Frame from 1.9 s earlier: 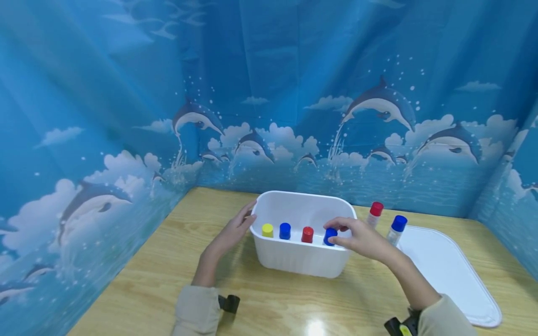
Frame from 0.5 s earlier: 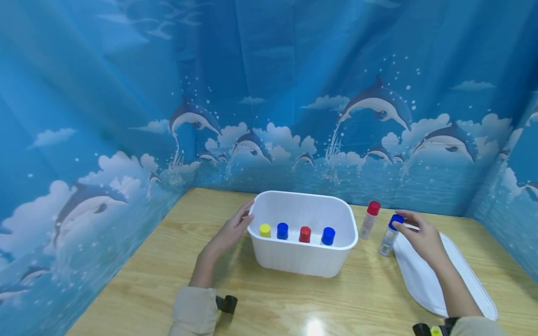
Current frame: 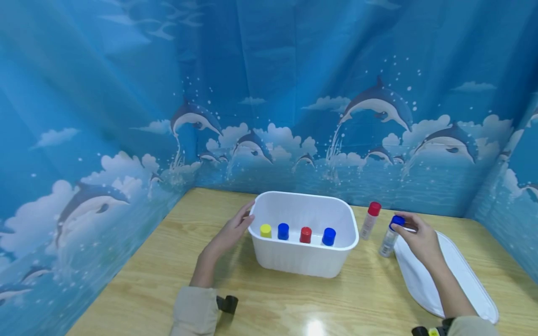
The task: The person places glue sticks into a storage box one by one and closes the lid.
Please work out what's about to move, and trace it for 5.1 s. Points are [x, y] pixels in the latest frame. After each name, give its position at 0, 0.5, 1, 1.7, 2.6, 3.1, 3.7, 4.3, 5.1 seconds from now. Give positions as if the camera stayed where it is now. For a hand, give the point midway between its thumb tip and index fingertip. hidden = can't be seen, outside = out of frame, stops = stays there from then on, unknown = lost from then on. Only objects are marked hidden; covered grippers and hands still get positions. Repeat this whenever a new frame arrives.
glue stick with blue cap: [392, 236] [393, 231] [388, 218] [370, 196] [329, 191] [311, 198] [299, 212] [297, 222] [296, 228]
right hand: [395, 218] [396, 211] [392, 197] [374, 174] [329, 170] [309, 179] [297, 194] [295, 207] [294, 217]

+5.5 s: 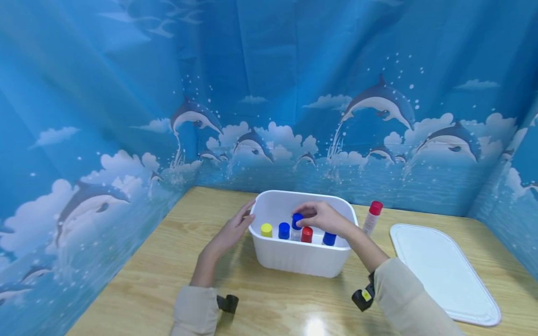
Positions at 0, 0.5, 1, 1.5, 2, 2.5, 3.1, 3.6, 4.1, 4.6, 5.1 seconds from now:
glue stick with red cap: [372, 218] [372, 218] [372, 218] [372, 218] [372, 218] [372, 218] [371, 220] [376, 208] [376, 191] [361, 186] [337, 194]
right hand: [294, 219] [293, 218] [293, 216] [299, 214] [346, 190] [374, 199] [375, 202] [380, 188] [379, 169] [365, 162] [339, 172]

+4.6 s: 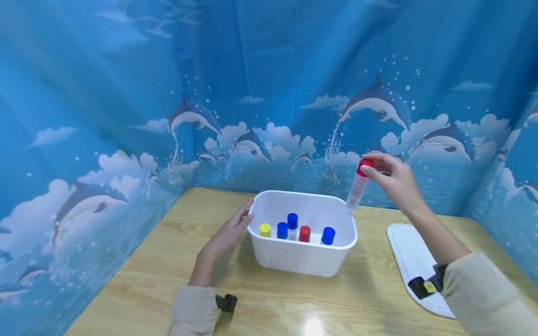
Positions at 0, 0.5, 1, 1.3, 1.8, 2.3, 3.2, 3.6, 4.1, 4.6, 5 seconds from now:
glue stick with red cap: [359, 184] [335, 192] [320, 207] [315, 216] [312, 222] [312, 226] stops
right hand: [363, 162] [337, 171] [319, 189] [313, 200] [310, 211] [308, 218] [307, 221] [311, 215] [367, 204] [435, 240] [478, 269]

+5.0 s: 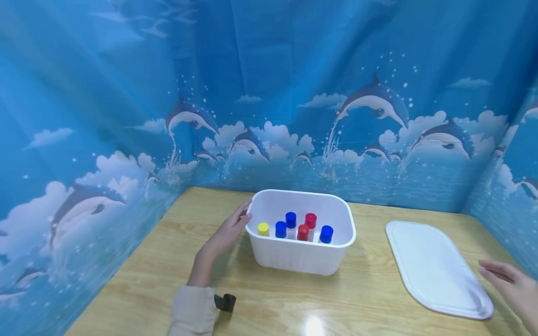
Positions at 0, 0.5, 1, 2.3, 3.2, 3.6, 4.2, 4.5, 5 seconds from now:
white plastic box lid: [437, 269] [437, 269] [442, 265] [444, 265] [446, 264] [447, 263] [446, 248] [442, 231] [421, 206]
right hand: [476, 266] [482, 281] [475, 280] [485, 272] [490, 273] [486, 271] [488, 255] [487, 234] [463, 201]

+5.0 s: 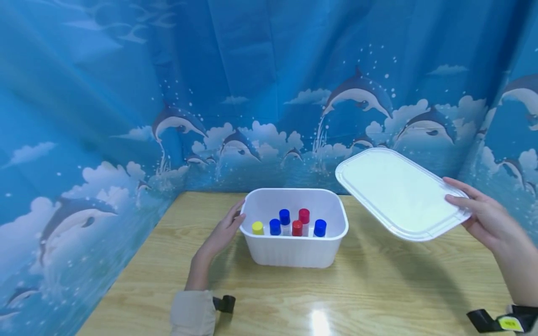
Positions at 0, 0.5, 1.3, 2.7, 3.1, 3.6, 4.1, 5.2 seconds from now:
white plastic box lid: [403, 193] [370, 186] [338, 184] [309, 182] [308, 177] [305, 163] [298, 165] [297, 182]
left hand: [244, 206] [242, 204] [270, 163] [264, 164] [259, 162] [249, 154] [243, 162] [242, 177]
right hand: [447, 187] [410, 174] [373, 166] [355, 168] [354, 165] [350, 152] [348, 162] [348, 172]

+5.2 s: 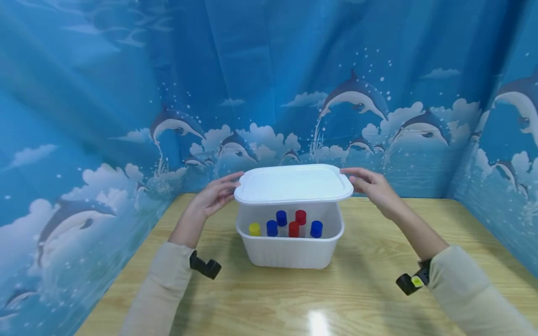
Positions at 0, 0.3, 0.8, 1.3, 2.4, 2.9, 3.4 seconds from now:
white plastic box lid: [293, 184] [293, 192] [291, 201] [290, 208] [291, 212] [289, 213] hidden
left hand: [239, 178] [241, 182] [246, 190] [244, 196] [246, 199] [245, 202] unknown
right hand: [344, 174] [339, 182] [336, 193] [333, 200] [332, 205] [332, 206] unknown

